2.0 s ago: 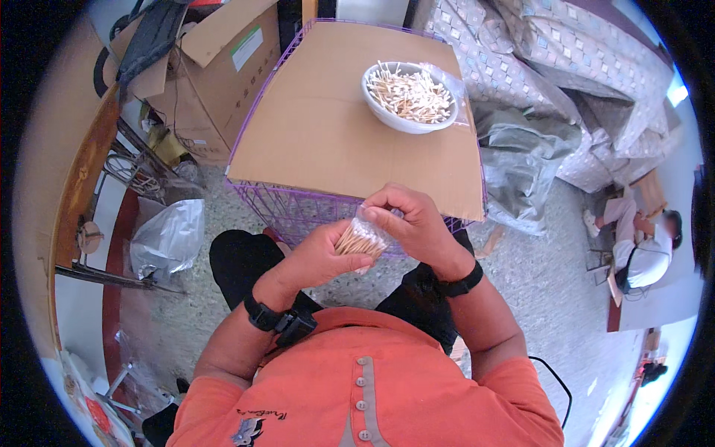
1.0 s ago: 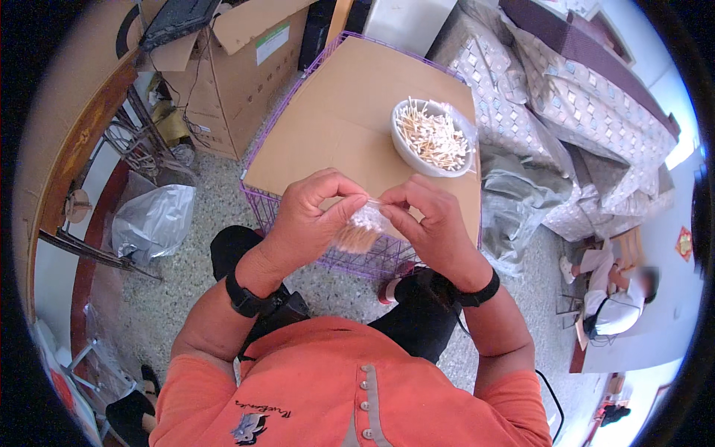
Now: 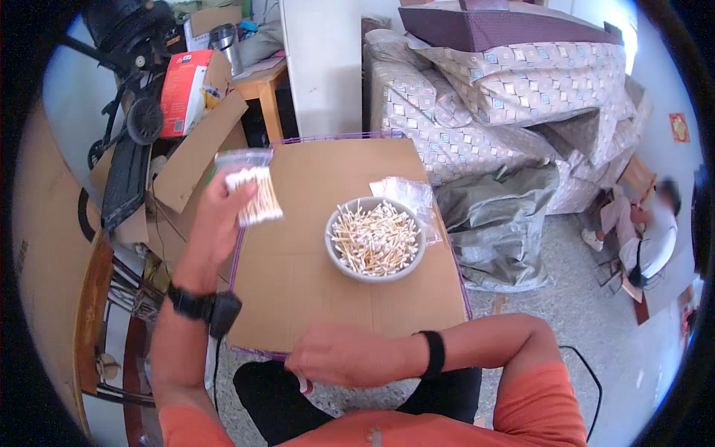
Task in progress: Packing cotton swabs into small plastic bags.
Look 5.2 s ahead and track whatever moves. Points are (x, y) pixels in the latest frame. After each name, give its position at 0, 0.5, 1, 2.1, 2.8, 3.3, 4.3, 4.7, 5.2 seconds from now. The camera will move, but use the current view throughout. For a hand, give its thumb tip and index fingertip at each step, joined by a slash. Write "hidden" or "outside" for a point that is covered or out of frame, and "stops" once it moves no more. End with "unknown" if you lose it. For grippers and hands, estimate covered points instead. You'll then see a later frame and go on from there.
small plastic bag filled with cotton swabs: (252, 188) (347, 139) (379, 155) stops
small clear zip bag: hidden hidden hidden hidden hidden hidden (398, 185) (430, 202) (341, 293)
left hand: (258, 187)/(258, 168) (347, 132)/(343, 136) (356, 147)/(350, 130) (356, 166)/(358, 149) (301, 304)/(299, 281) (307, 307)/(302, 287) (304, 308)/(301, 289) (305, 305)/(301, 287) (305, 282)/(325, 285)
right hand: (313, 372)/(298, 361) (320, 365)/(315, 357) (328, 351)/(321, 354) (320, 359)/(313, 355) (348, 343)/(340, 338) (423, 201)/(421, 192) (409, 179)/(408, 178) (433, 213)/(426, 215) (349, 297)/(343, 298)

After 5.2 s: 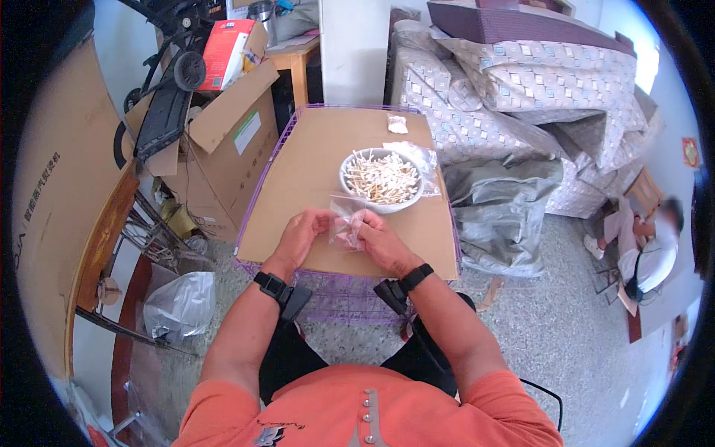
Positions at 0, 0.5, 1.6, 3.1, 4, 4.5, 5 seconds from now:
small clear zip bag: (346, 221) (341, 223) (336, 242) (352, 233) (343, 224) (351, 226) (346, 235)
left hand: (317, 208)/(333, 215) (323, 211)/(328, 218) (310, 201)/(311, 205) (345, 232)/(339, 230) (323, 219)/(324, 216) (342, 240)/(334, 235) (346, 247)/(338, 244)
right hand: (353, 222)/(347, 224) (364, 216)/(351, 219) (349, 236)/(352, 236) (359, 227)/(361, 228) (351, 238)/(345, 231) (345, 244)/(344, 219) (342, 249)/(338, 232)

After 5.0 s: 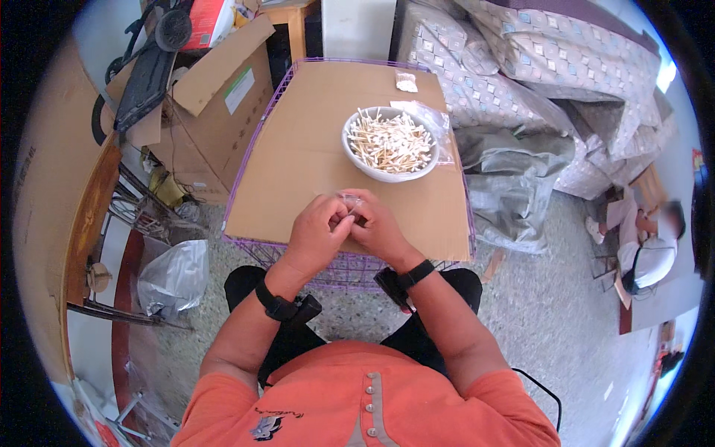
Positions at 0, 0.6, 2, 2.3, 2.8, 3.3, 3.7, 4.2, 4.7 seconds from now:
small clear zip bag: (350, 206) (312, 178) (317, 185) (323, 189) (322, 187) (315, 184) (313, 186) (319, 182) (293, 141)
wooden cotton swab: hidden hidden hidden (361, 207) (352, 203) (344, 195) (343, 192) (322, 184) (296, 144)
left hand: (349, 220)/(340, 217) (311, 178)/(305, 185) (327, 195)/(325, 197) (331, 196)/(328, 197) (336, 207)/(333, 204) (330, 201)/(331, 202) (329, 197)/(329, 198) (315, 183)/(318, 186) (290, 139)/(291, 144)
right hand: (344, 221)/(340, 202) (376, 210)/(372, 198) (420, 150)/(420, 147) (380, 214)/(379, 211) (366, 209)/(366, 206) (351, 198)/(354, 194) (356, 195)/(358, 193) (346, 199)/(343, 187) (352, 200)/(346, 194)

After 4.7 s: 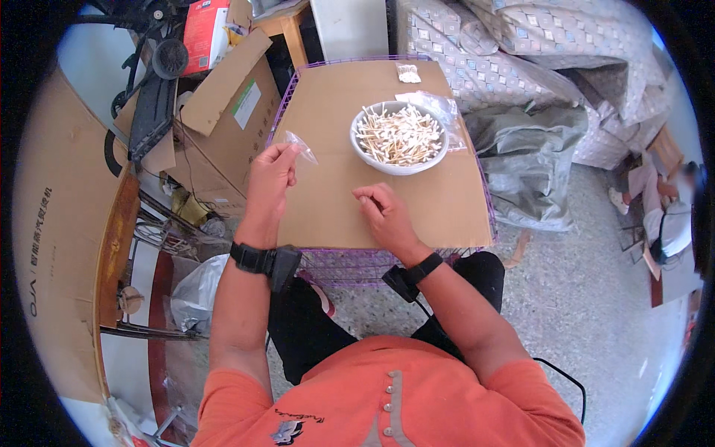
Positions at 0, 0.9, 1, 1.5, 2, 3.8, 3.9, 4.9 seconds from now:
small clear zip bag: (299, 149) (301, 167) stops
wooden cotton swab: (303, 151) (312, 164) (312, 164) hidden hidden hidden hidden hidden
wooden cotton swab: hidden hidden hidden hidden hidden (343, 159) (346, 161) (377, 179)
left hand: (296, 147)/(298, 152) (552, 446)/(530, 429) (510, 444)/(508, 446) (336, 143)/(327, 129) (354, 148)/(342, 136) (333, 174)/(334, 174) (336, 174)/(337, 174) (364, 179)/(365, 178)
right hand: (365, 198)/(359, 192) (359, 203)/(354, 199) (365, 206)/(361, 202) (417, 187)/(415, 182) (435, 172)/(433, 173) (385, 187)/(383, 184) (382, 187)/(380, 183) (393, 179)/(387, 175)

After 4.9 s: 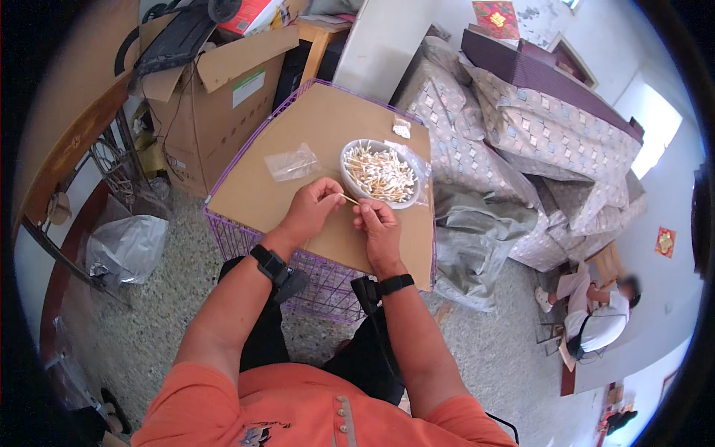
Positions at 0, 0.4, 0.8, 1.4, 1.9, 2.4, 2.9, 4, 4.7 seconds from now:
wooden cotton swab: (350, 200) (350, 196) (345, 187) (391, 136) (389, 133) (379, 126) (388, 140) (357, 130) (367, 140)
left hand: (339, 195)/(340, 195) (346, 198)/(351, 197) (340, 191)/(345, 197) (384, 138)/(385, 139) (378, 136)/(377, 135) (367, 125)/(370, 121) (376, 143)/(378, 140) (365, 129)/(372, 132) (378, 139)/(382, 139)
right hand: (364, 206)/(360, 201) (352, 209)/(346, 203) (370, 197)/(362, 191) (394, 139)/(391, 133) (403, 143)/(403, 134) (389, 133)/(389, 132) (399, 138)/(402, 136) (373, 182)/(378, 177) (406, 150)/(407, 153)

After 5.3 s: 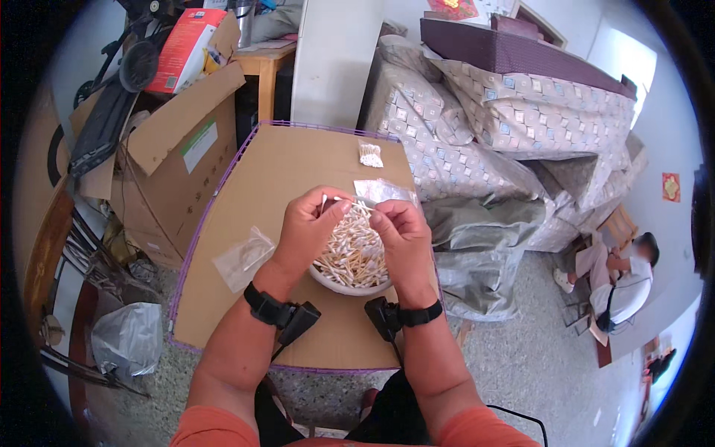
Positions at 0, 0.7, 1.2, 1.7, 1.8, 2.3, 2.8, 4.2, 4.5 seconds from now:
wooden cotton swab: (323, 206) (340, 218) (329, 209) (344, 218) (336, 205) (318, 192) (323, 201) (329, 214) (336, 223)
wooden cotton swab: (362, 207) (375, 214) (351, 201) (364, 216) (352, 203) (327, 188) (328, 200) hidden hidden
wooden cotton swab: hidden hidden hidden hidden hidden hidden (379, 204) (361, 210) (365, 220)
left hand: (347, 206)/(348, 203) (361, 223)/(360, 217) (346, 206)/(350, 208) (362, 225)/(368, 224) (352, 212)/(362, 217) (329, 191)/(341, 177) (337, 202)/(342, 192) (348, 211)/(350, 209) (358, 229)/(358, 225)
right hand: (377, 213)/(381, 209) (387, 211)/(391, 206) (366, 220)/(368, 214) (374, 216)/(373, 208) (388, 209)/(386, 204) (361, 245)/(362, 238) (396, 204)/(396, 207) (368, 216)/(369, 211) (371, 216)/(372, 212)

